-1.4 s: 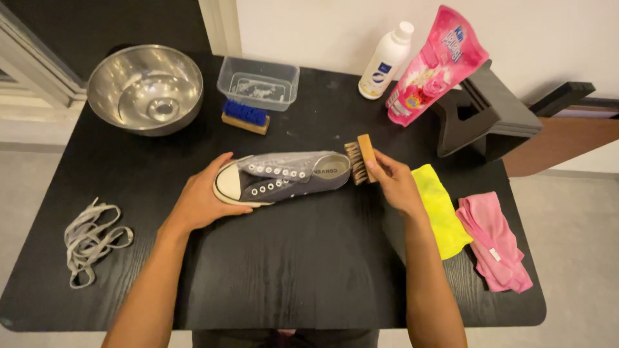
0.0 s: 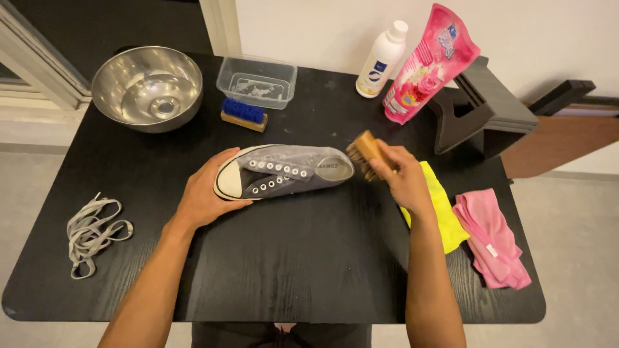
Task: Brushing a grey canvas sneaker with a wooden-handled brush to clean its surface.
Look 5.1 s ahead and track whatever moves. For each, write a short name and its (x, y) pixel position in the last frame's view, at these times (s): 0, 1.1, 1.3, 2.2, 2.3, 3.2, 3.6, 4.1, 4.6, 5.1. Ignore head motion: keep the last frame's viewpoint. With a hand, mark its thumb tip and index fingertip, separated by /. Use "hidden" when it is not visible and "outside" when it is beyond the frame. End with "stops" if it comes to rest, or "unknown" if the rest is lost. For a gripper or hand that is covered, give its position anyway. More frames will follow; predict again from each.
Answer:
wooden brush with brown bristles: (368, 156) (336, 162) (368, 148) (364, 149) (364, 149) (379, 140) (300, 177) (305, 166) (371, 142) (358, 150)
left hand: (251, 205)/(236, 154) (254, 207)/(234, 156) (254, 205)/(234, 156) (262, 205)/(234, 158) (266, 198)/(240, 164) (259, 198)/(236, 152) (263, 210)/(236, 146) (262, 211)/(243, 148) (255, 203)/(231, 152) (253, 209)/(232, 154)
right hand: (371, 162)/(377, 141) (336, 170)/(357, 143) (367, 154)/(399, 130) (359, 154)/(390, 142) (359, 153)/(391, 141) (373, 149)/(409, 130) (299, 196)/(305, 165) (304, 182)/(311, 154) (364, 152)/(385, 140) (360, 151)/(377, 135)

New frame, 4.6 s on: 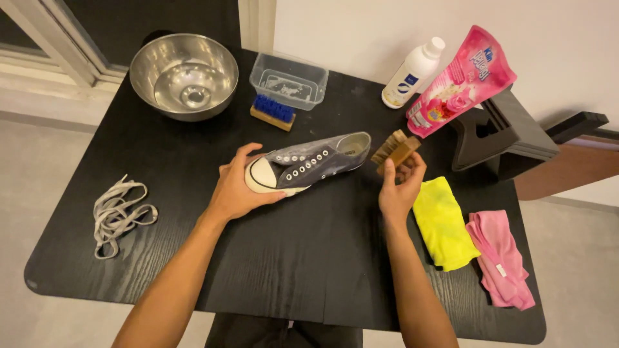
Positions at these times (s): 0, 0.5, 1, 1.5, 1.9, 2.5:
grey canvas sneaker: (307, 163) (307, 167) (309, 169) (314, 173) (313, 174) (310, 169)
wooden brush with brown bristles: (396, 152) (381, 158) (386, 159) (393, 159) (397, 159) (392, 148)
right hand: (388, 161)/(410, 151) (383, 160)/(401, 146) (389, 159)/(402, 146) (402, 161)/(407, 143) (405, 162)/(413, 143) (394, 154)/(410, 133)

